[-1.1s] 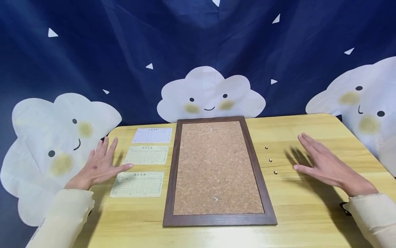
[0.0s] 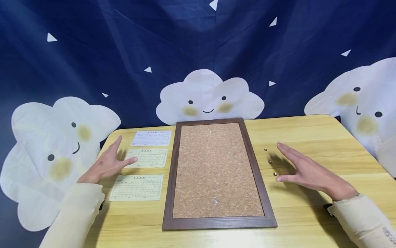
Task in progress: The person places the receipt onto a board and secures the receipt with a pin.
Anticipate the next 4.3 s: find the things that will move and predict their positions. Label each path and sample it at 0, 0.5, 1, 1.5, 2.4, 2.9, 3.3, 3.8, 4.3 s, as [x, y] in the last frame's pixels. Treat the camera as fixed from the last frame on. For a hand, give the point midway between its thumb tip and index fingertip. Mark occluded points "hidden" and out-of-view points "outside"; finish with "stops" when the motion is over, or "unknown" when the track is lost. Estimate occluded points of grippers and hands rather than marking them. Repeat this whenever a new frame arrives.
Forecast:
left hand: [125, 146] [129, 143] [134, 141] [135, 141] [135, 142] [134, 142] [134, 139] [136, 140] [132, 143]
right hand: [277, 161] [269, 165] [261, 169] [258, 174] unknown

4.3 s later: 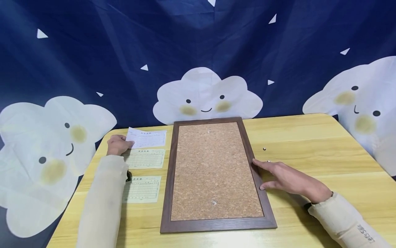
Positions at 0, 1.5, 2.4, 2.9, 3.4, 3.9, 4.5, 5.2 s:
white paper receipt: [146, 138] [143, 131] [152, 130] [157, 127] [161, 126] [166, 126] [171, 127] [176, 131]
left hand: [129, 143] [126, 132] [135, 132] [139, 130] [143, 128] [148, 128] [154, 128] [161, 130]

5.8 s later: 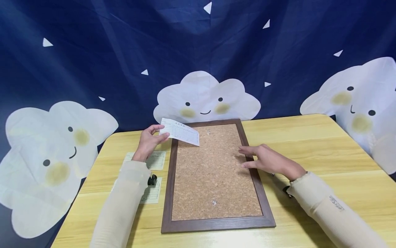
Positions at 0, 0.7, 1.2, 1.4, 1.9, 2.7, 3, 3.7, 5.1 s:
white paper receipt: [179, 132] [184, 132] [186, 131] [187, 131] [190, 129] [194, 126] [197, 125] [201, 128] [205, 138]
left hand: [165, 131] [169, 131] [172, 130] [173, 129] [176, 128] [182, 125] [182, 126] [184, 131] [186, 141]
right hand: [239, 156] [224, 146] [217, 138] [215, 138] [211, 137] [211, 135] [212, 133] [220, 128] [223, 138]

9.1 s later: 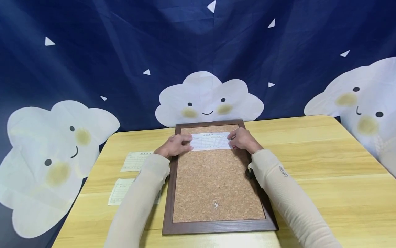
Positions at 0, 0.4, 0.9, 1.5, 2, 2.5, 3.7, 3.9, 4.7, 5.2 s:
right hand: [229, 142] [230, 144] [233, 141] [240, 138] [245, 138] [253, 142] [266, 149] stops

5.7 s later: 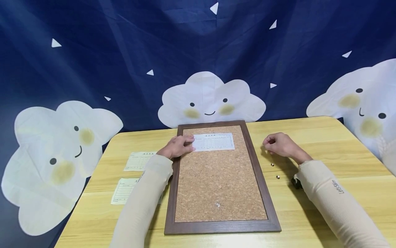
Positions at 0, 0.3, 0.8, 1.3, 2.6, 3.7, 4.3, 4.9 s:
small metal thumbtack: [264, 145] [263, 145] [261, 146] [258, 143] [253, 138] [244, 131] [239, 129] [235, 127]
right hand: [265, 147] [264, 147] [261, 148] [258, 146] [253, 138] [245, 133] [239, 130] [235, 128]

